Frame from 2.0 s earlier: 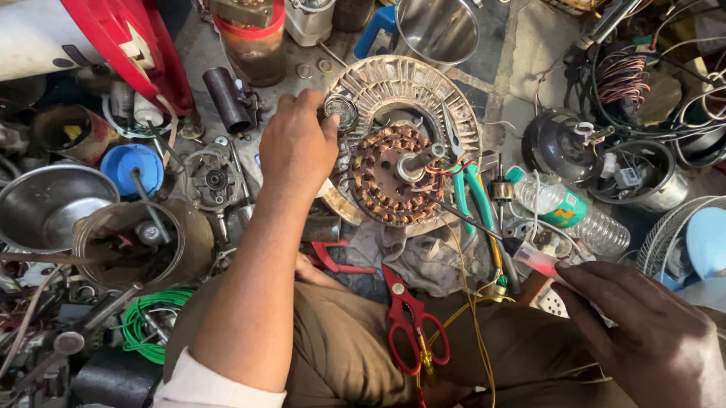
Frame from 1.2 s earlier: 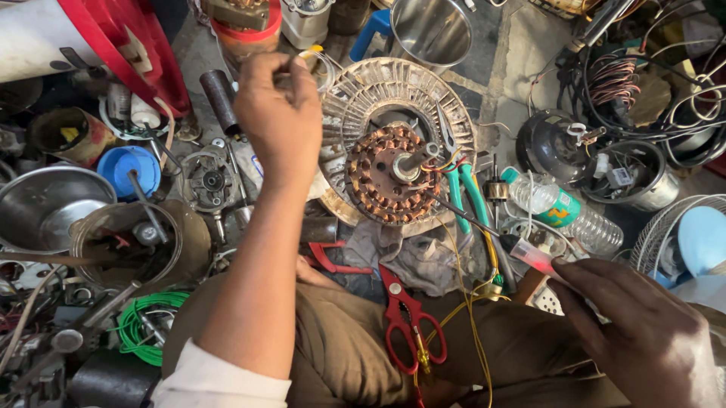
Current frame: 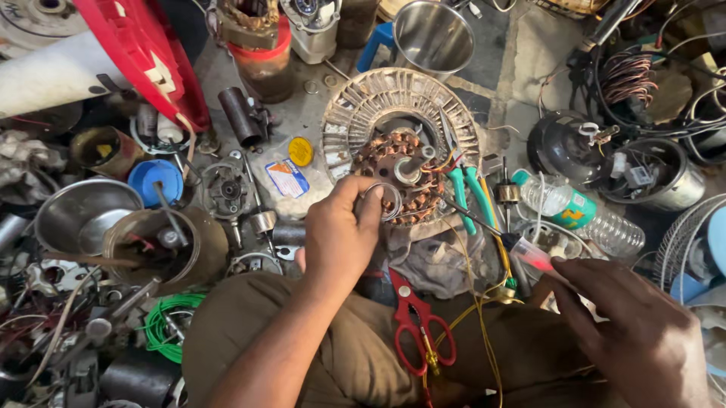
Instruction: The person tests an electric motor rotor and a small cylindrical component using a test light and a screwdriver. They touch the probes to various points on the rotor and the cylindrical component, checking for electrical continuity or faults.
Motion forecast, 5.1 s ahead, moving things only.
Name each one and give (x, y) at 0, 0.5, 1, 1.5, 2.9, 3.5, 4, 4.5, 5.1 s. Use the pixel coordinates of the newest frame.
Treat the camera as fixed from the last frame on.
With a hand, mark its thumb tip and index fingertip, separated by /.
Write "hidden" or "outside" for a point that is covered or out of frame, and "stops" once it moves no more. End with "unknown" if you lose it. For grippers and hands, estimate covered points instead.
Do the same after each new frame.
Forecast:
small coil of solder wire: (381, 202) (369, 196) (367, 196) (369, 194) (369, 194) (369, 193) (368, 193) (366, 191) (363, 189)
left hand: (379, 190)/(374, 185) (366, 190)/(371, 170) (364, 188)/(365, 167) (366, 185)/(371, 167) (367, 188)/(373, 171) (369, 188)/(374, 170) (366, 187)/(371, 169) (366, 183)/(368, 169) (366, 178)/(368, 166)

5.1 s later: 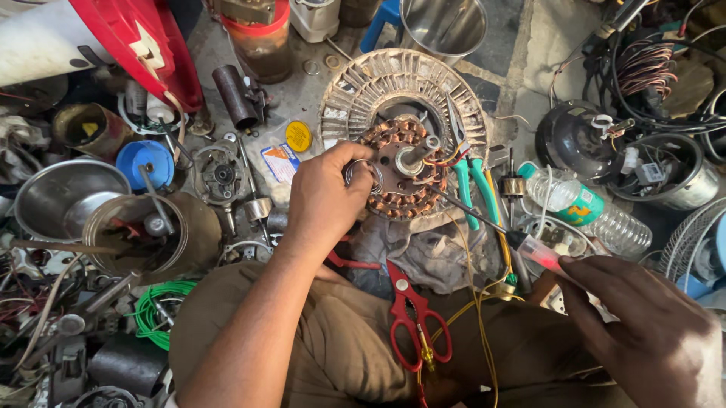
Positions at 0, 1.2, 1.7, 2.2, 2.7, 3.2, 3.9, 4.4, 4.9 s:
left hand: (366, 167)/(368, 154) (365, 165)/(366, 147) (365, 161)/(354, 137) (367, 162)/(357, 138) (368, 162)/(359, 137) (370, 162)/(359, 139) stops

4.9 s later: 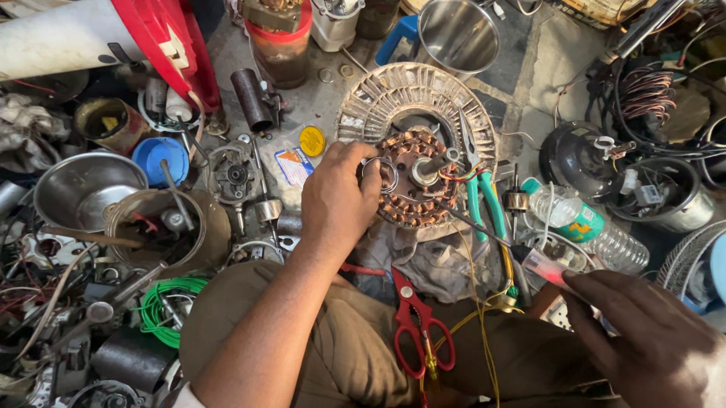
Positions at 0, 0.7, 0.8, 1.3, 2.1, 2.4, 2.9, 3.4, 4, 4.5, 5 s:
left hand: (375, 165)/(370, 153) (380, 162)/(377, 155) (381, 162)/(378, 156) (386, 164)/(382, 159) (386, 165)/(383, 159) (384, 163)/(380, 157) (382, 163)/(379, 157) (381, 164)/(379, 158) (381, 164)/(378, 157) (381, 152)/(378, 145) (380, 153)/(376, 145)

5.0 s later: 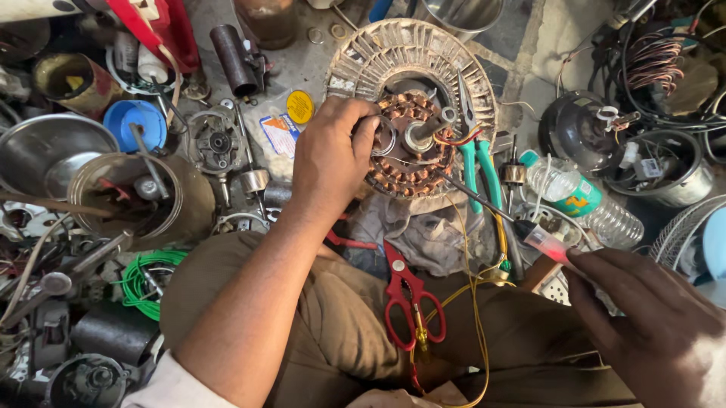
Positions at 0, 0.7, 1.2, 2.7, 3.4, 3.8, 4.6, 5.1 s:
soldering iron with red indicator light: (544, 243) (539, 238) (574, 254) (530, 257) (527, 253) (523, 242) (554, 255) (554, 258)
left hand: (373, 120)/(369, 112) (374, 120)/(370, 112) (372, 119)/(366, 105) (420, 193)/(408, 169) (386, 201)/(386, 171) (388, 202)/(387, 179) (410, 183)/(399, 169) (382, 202)/(395, 174)
right hand: (571, 278)/(579, 250) (562, 270)/(570, 244) (592, 285)/(610, 273) (538, 283)/(557, 277) (555, 287)/(566, 264) (553, 275)/(560, 250) (573, 281)/(591, 267) (572, 285)/(589, 269)

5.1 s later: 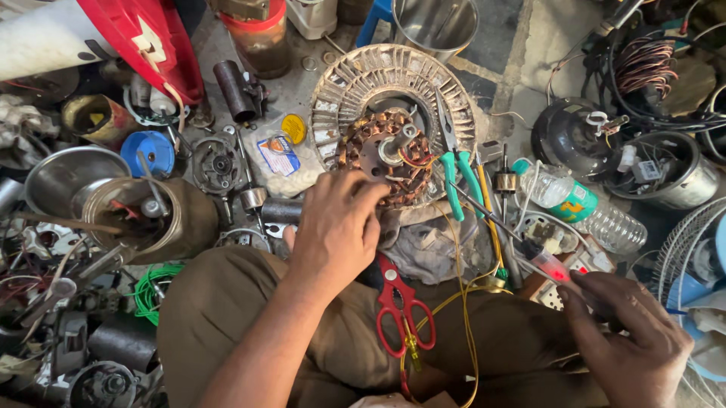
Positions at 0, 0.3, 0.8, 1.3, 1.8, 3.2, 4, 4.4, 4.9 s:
soldering iron with red indicator light: (548, 264) (545, 265) (544, 265) (542, 268) (520, 259) (510, 259) (532, 262) (535, 267) (536, 267)
left hand: (374, 214)/(384, 187) (370, 227)/(396, 199) (364, 224)/(402, 192) (355, 236)/(391, 194) (359, 234)/(390, 197) (347, 237)/(382, 194) (384, 203)/(383, 195) (391, 214)/(398, 189) (368, 212)/(394, 190)
right hand: (568, 290)/(584, 274) (568, 291)/(585, 277) (563, 289)/(578, 275) (564, 295)/(577, 280) (542, 283)/(554, 265) (536, 287)/(544, 265) (555, 288)/(567, 267) (557, 298)/(572, 275) (558, 300)/(570, 276)

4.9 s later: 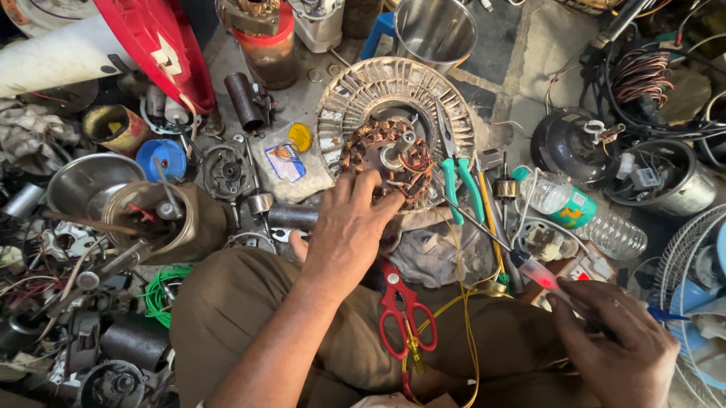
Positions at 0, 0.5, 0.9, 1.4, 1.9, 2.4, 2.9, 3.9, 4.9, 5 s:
soldering iron with red indicator light: (537, 272) (535, 275) (577, 270) (341, 229) (332, 184) (332, 188) (337, 189) (336, 193) (348, 188) (347, 188)
yellow tester screwdriver: (414, 348) (414, 348) (414, 348) (414, 348) (437, 319) (464, 287) (493, 250) (448, 231) (396, 214) (399, 215)
left hand: (371, 217)/(396, 196) (390, 217)/(384, 191) (349, 200)/(343, 191) (370, 232)/(374, 243) (376, 190)/(352, 191) (379, 204)/(355, 194) (384, 206)/(357, 194) (376, 207)/(359, 202) (376, 209)/(362, 195) (373, 207)/(361, 193)
right hand: (558, 304)/(569, 280) (558, 306)/(570, 288) (579, 298)/(592, 281) (423, 355)/(434, 343) (418, 356)/(422, 337) (406, 348)/(410, 326) (478, 269)/(474, 242) (439, 226)/(435, 226) (406, 227)/(413, 202) (408, 224)/(412, 199)

